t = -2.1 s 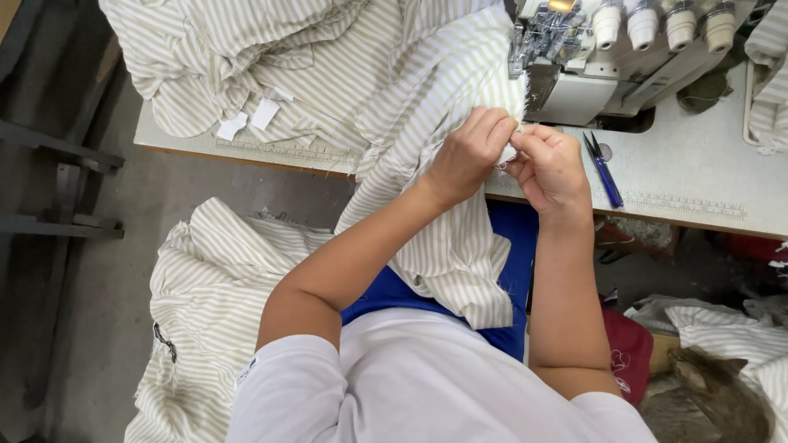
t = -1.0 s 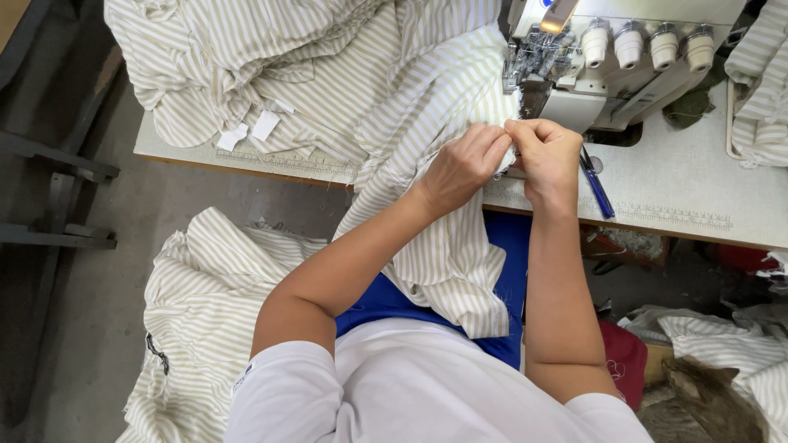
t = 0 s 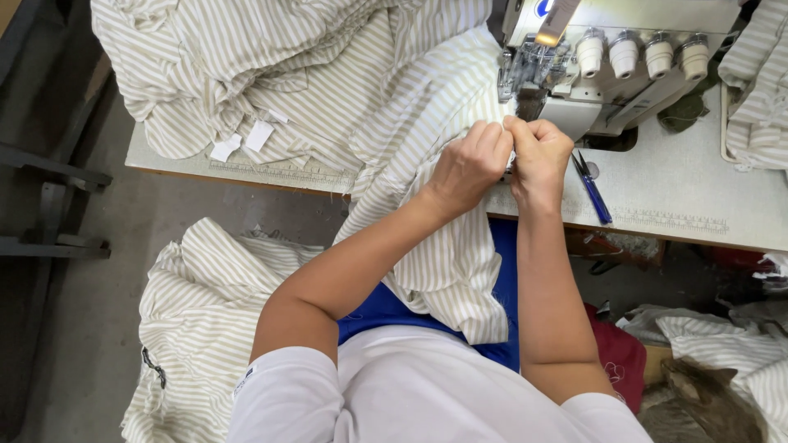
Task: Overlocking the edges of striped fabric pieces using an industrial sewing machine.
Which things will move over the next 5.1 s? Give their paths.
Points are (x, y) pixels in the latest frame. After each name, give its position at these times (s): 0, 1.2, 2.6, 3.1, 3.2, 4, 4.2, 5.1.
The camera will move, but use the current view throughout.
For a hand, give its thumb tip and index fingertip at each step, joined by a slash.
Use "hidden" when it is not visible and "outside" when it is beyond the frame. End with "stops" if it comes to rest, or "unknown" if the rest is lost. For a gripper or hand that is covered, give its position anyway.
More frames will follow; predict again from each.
beige and white striped garment piece: (428, 158) (435, 154) (431, 150) (432, 157) (429, 162) (423, 163) (421, 166) (431, 211)
left hand: (494, 130)/(498, 149) (507, 109)/(507, 129) (504, 108)/(511, 109) (510, 123)/(512, 117) (516, 137)/(513, 120) (528, 139)/(512, 133) (523, 147)/(512, 134) (525, 133)/(506, 130)
right hand: (511, 118)/(514, 132) (516, 101)/(516, 126) (513, 102)/(517, 129) (522, 99)/(517, 125) (529, 105)/(519, 128) (478, 214)/(471, 200) (477, 205)/(472, 191) (469, 190)/(477, 179)

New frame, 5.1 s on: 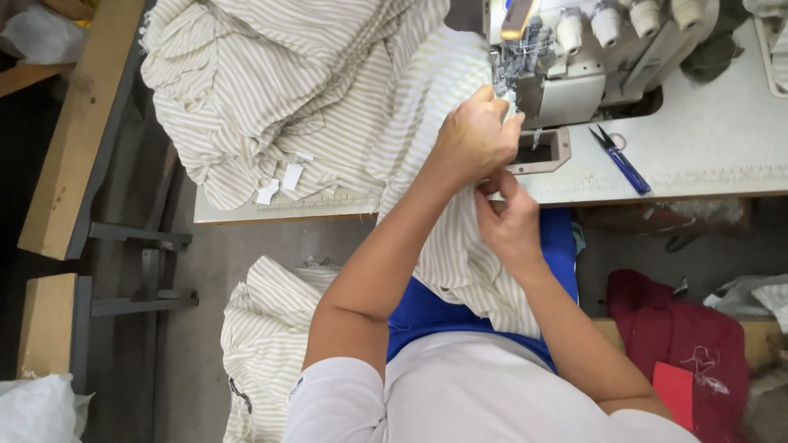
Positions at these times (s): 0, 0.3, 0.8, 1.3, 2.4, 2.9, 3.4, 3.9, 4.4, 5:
beige and white striped garment piece: (446, 215) (447, 216) (465, 202) (462, 205) (441, 175) (463, 205) (449, 213) (431, 160) (459, 203) (459, 202)
left hand: (519, 123)/(502, 125) (503, 131)/(500, 123) (485, 128)/(506, 117) (492, 124)/(501, 125) (503, 143)/(508, 134) (486, 141)/(487, 134) (475, 127)/(483, 129) (477, 127)/(484, 128) (487, 111)/(485, 124) (502, 104)/(489, 115)
right hand: (479, 188)/(484, 177) (464, 193)/(468, 184) (507, 220)/(508, 229) (486, 193)/(509, 176) (471, 181)/(467, 176) (502, 169)/(499, 163) (468, 189)/(463, 190) (471, 172)/(469, 172) (494, 140)/(512, 141) (479, 159)/(485, 171)

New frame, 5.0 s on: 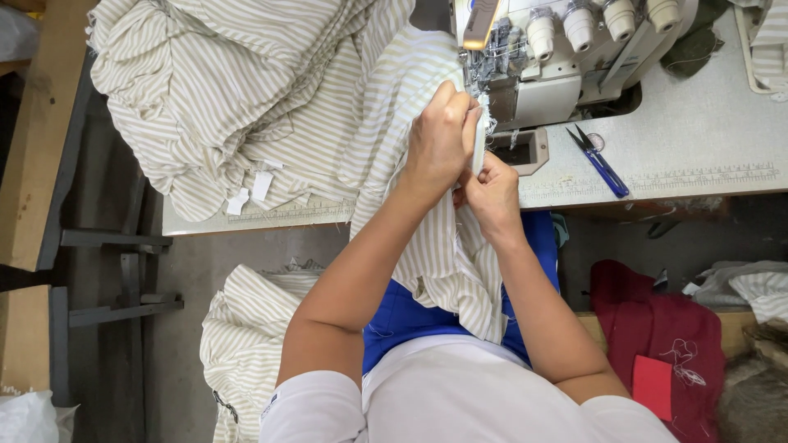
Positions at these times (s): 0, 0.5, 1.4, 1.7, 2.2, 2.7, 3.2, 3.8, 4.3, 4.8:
beige and white striped garment piece: (437, 212) (439, 205) (438, 203) (436, 205) (441, 214) (412, 172) (407, 168) (406, 172) (409, 183) (409, 184)
left hand: (478, 107)/(466, 119) (471, 104)/(472, 107) (471, 105)/(475, 105) (475, 111)/(475, 108) (468, 113)/(474, 124) (463, 119)/(474, 126) (463, 116)/(473, 114) (462, 126)/(466, 105) (487, 139)/(491, 140) (497, 146)/(499, 153)
right hand: (457, 165)/(463, 179) (484, 141)/(494, 142) (481, 113)/(488, 117) (482, 113)/(488, 118) (462, 166)/(467, 169) (467, 167)/(466, 177) (469, 169)/(466, 184) (498, 159)/(491, 148) (435, 144)/(433, 145) (422, 144)/(425, 129)

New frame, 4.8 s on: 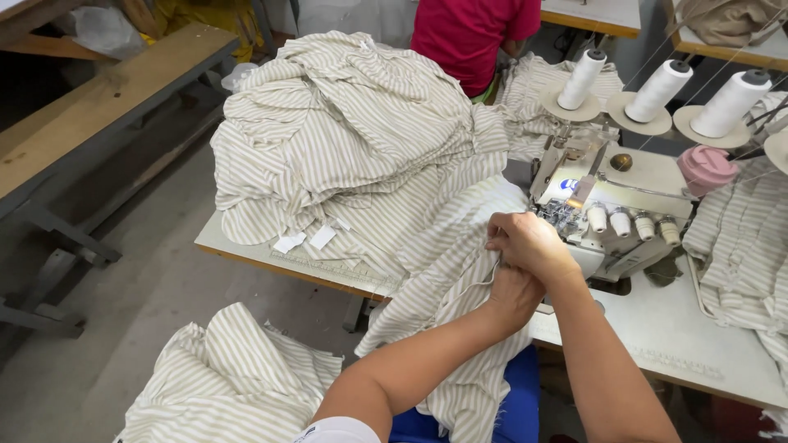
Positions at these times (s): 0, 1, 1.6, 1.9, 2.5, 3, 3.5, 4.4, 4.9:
beige and white striped garment piece: (456, 277) (451, 278) (458, 280) (453, 281) (458, 283) (462, 275) (465, 275) (474, 275) (466, 278)
left hand: (529, 274)/(531, 280) (530, 259)/(527, 265) (446, 305)/(445, 304) (435, 302)/(435, 297) (531, 262)/(534, 250) (520, 262)/(530, 257) (525, 265)/(532, 257) (530, 258)/(535, 260) (528, 258)/(534, 265)
right hand: (488, 248)/(493, 239) (482, 248)/(491, 250) (449, 241)/(464, 211) (447, 240)/(467, 210) (461, 218)/(467, 203) (534, 275)/(540, 270) (515, 273)/(513, 272) (504, 282)/(510, 278) (497, 273)/(499, 275)

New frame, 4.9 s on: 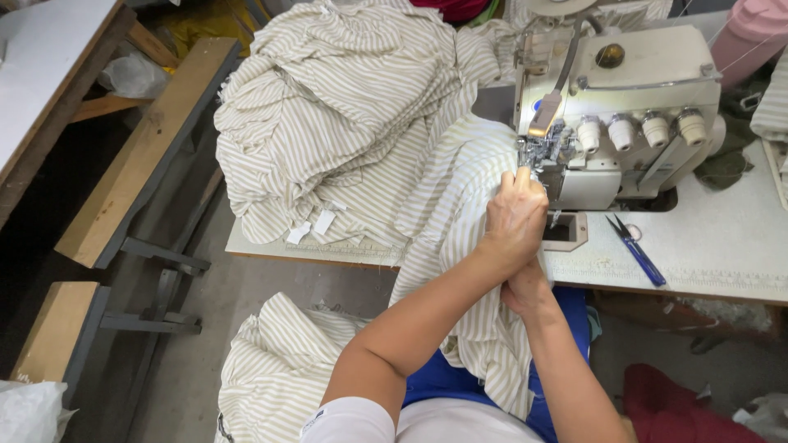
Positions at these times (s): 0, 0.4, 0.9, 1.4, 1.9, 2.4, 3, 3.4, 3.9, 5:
left hand: (527, 199)/(533, 205) (527, 205)/(528, 197) (525, 216)/(528, 189) (531, 222)/(526, 190) (529, 217)/(526, 190) (530, 217)/(526, 199) (528, 221)/(527, 198) (535, 223)/(530, 192) (525, 214)/(530, 189) (527, 202)/(532, 185)
right hand: (504, 219)/(506, 221) (535, 223)/(544, 216) (518, 222)/(517, 227) (517, 223)/(514, 228) (517, 222)/(513, 225) (521, 228)/(517, 230) (522, 226)/(517, 233) (522, 226)/(518, 228) (524, 228)/(520, 232) (541, 222)/(539, 212)

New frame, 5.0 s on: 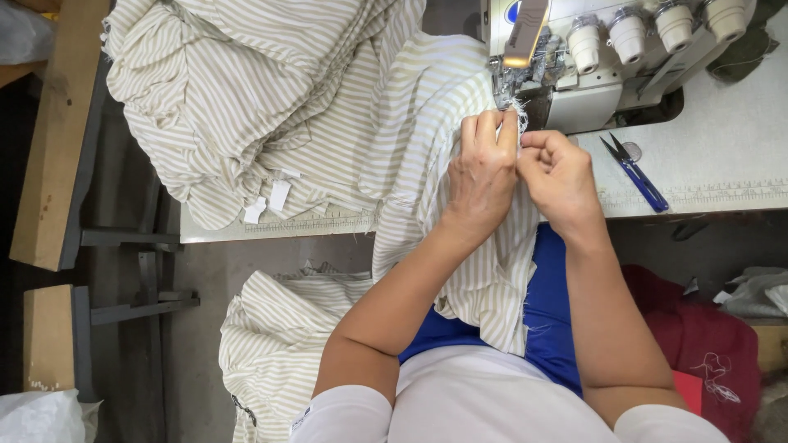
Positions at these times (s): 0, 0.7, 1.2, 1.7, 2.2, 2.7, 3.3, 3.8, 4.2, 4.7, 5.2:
beige and white striped garment piece: (438, 187) (437, 187) (442, 189) (481, 223) (487, 226) (482, 224) (476, 221) (478, 228) (480, 238) (440, 189) (441, 188)
left hand: (508, 134)/(512, 113) (507, 137)/(508, 114) (506, 134)/(515, 114) (505, 122)/(512, 115) (508, 137)/(515, 119) (499, 136)/(513, 119) (493, 136)/(508, 115) (499, 136)/(508, 119) (502, 135)/(501, 131) (509, 145)/(512, 137) (508, 163)/(512, 138)
right hand: (526, 153)/(522, 141) (518, 161)/(519, 141) (524, 135)/(526, 132) (510, 149)/(520, 139) (528, 137)/(536, 124) (512, 110)/(518, 119) (513, 113)/(519, 126) (516, 108)/(518, 126) (502, 172)/(503, 176) (490, 165)/(494, 177) (484, 186)/(487, 188)

